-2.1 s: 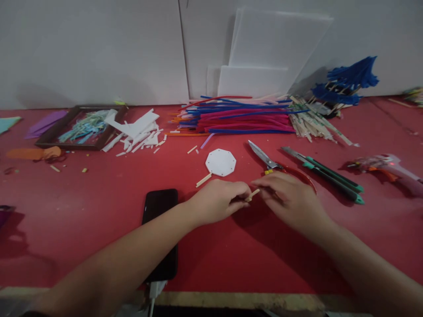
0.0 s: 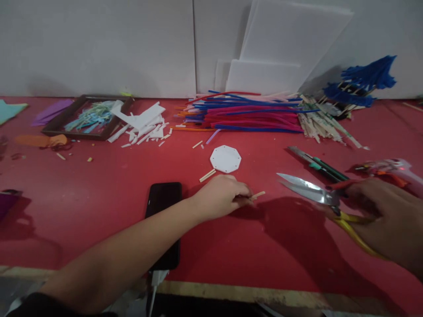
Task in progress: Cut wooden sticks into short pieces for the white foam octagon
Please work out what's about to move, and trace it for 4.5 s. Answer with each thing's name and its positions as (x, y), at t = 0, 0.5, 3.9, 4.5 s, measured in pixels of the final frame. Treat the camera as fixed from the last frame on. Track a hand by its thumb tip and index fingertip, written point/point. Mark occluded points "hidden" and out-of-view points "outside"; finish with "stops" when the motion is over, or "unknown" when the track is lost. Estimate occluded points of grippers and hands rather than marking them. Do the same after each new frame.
scissors with red and yellow handles: (337, 203) (321, 216) (288, 174) (280, 176)
thin wooden stick: (255, 195) (254, 195) (250, 141) (243, 157)
left hand: (248, 204)/(250, 204) (246, 202)/(249, 205) (236, 179)/(238, 180) (243, 168)/(235, 165)
right hand: (320, 202)/(335, 201) (322, 214)/(321, 203) (274, 182)/(291, 186) (271, 190)/(282, 185)

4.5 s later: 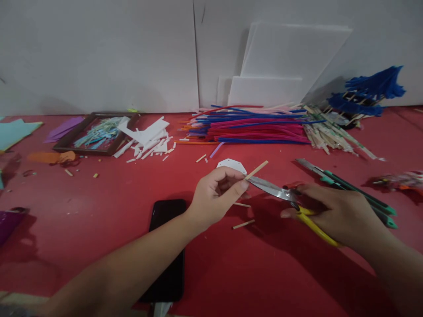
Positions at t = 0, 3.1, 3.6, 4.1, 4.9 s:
scissors with red and yellow handles: (294, 201) hidden hidden (311, 217) (315, 217)
thin wooden stick: (251, 174) (278, 187) (278, 188) (281, 193) (282, 193)
short wooden stick piece: (243, 225) (264, 194) (266, 196) (267, 201) (268, 200)
left hand: (251, 186)/(243, 182) (270, 206)/(257, 192) (270, 209)/(255, 187) (270, 214)/(256, 192) (271, 216)/(255, 195)

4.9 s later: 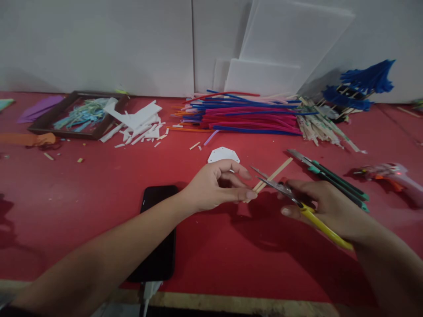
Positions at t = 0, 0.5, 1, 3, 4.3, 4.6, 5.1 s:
scissors with red and yellow handles: (299, 203) hidden hidden (303, 192) (280, 209) stops
thin wooden stick: (271, 179) (269, 178) (268, 180) (283, 164) (269, 189) (269, 187) (271, 189)
left hand: (259, 200)/(246, 181) (259, 198)/(247, 180) (258, 199)/(249, 184) (239, 195)/(245, 188) (252, 202)/(255, 201) (253, 194)/(255, 199) (257, 192)/(257, 199)

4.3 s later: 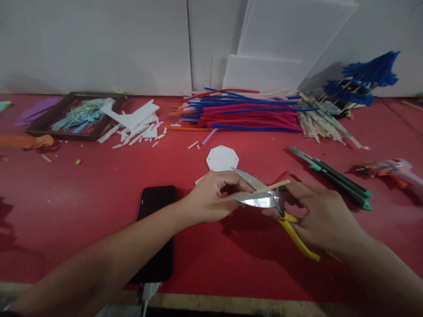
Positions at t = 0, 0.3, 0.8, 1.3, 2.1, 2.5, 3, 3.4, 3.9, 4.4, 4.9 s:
scissors with red and yellow handles: (280, 208) (278, 205) (279, 207) (277, 203) (278, 208) (278, 208) (278, 201) (278, 203) (278, 203) (278, 202) (294, 172)
thin wooden stick: (268, 188) (268, 186) (270, 189) (267, 183) (267, 188) (270, 190) (270, 179) (272, 185) (272, 184) (271, 184) (224, 142)
left hand: (251, 202)/(254, 201) (252, 194)/(254, 199) (256, 191)/(256, 199) (244, 194)/(250, 202) (253, 193)/(249, 209) (249, 193)/(244, 208) (248, 191)/(255, 190) (235, 191)/(255, 193) (234, 191)/(257, 195) (237, 194)/(251, 205) (224, 155)/(229, 165)
right hand: (263, 208)/(285, 204) (261, 204)/(284, 200) (260, 204)/(287, 201) (261, 203)/(279, 200) (262, 205)/(285, 201) (268, 205)/(283, 203) (266, 202)/(281, 197) (261, 205)/(285, 200) (261, 204)/(283, 198) (260, 204)/(284, 200) (276, 176)/(296, 186)

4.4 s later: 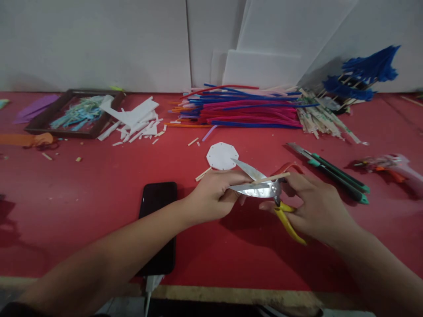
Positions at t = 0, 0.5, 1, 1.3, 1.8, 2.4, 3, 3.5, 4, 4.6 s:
scissors with red and yellow handles: (277, 196) (293, 167) (282, 167) stops
thin wooden stick: (270, 179) (224, 138) (267, 188) (260, 191) (255, 192) (254, 193) (257, 180) (263, 189) (255, 200) (256, 153)
short wooden stick piece: hidden (241, 195) (241, 195) (241, 195) (241, 195) (241, 195) (241, 195) (246, 187) (248, 196) (244, 197)
left hand: (237, 189)/(250, 199) (224, 151)/(229, 160) (250, 191)/(248, 194) (243, 188)/(240, 193) (241, 195)/(239, 198) (239, 194)/(237, 197) (249, 177)/(250, 185) (257, 192)/(253, 174) (257, 203)/(258, 179) (240, 189)/(247, 191)
right hand: (260, 199)/(283, 195) (275, 171)/(295, 181) (294, 167)/(293, 164) (264, 195)/(252, 191) (265, 195)/(250, 193) (262, 196)/(250, 192) (267, 184)/(259, 181) (259, 193)/(260, 187) (257, 189)/(254, 189) (263, 150)/(269, 152)

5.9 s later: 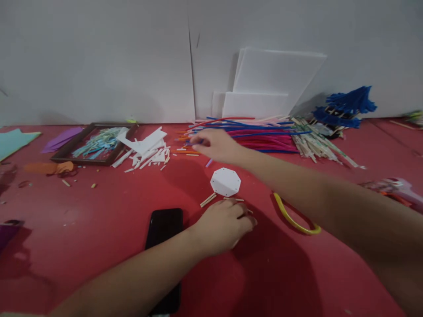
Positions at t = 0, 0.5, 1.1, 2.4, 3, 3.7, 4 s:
long wooden stick: hidden hidden hidden (324, 216) (329, 196) stops
left hand: (247, 227)/(251, 223) (231, 215)/(234, 215) (207, 172)/(211, 171) (256, 219)/(265, 219) (245, 228)/(247, 229) (220, 213)/(225, 213) (221, 213)/(228, 217)
right hand: (194, 146)/(190, 144) (312, 124)/(316, 131) (311, 140)/(321, 147) (308, 202)/(307, 188) (299, 198)/(312, 191) (293, 203)/(297, 201) (276, 208)/(277, 207)

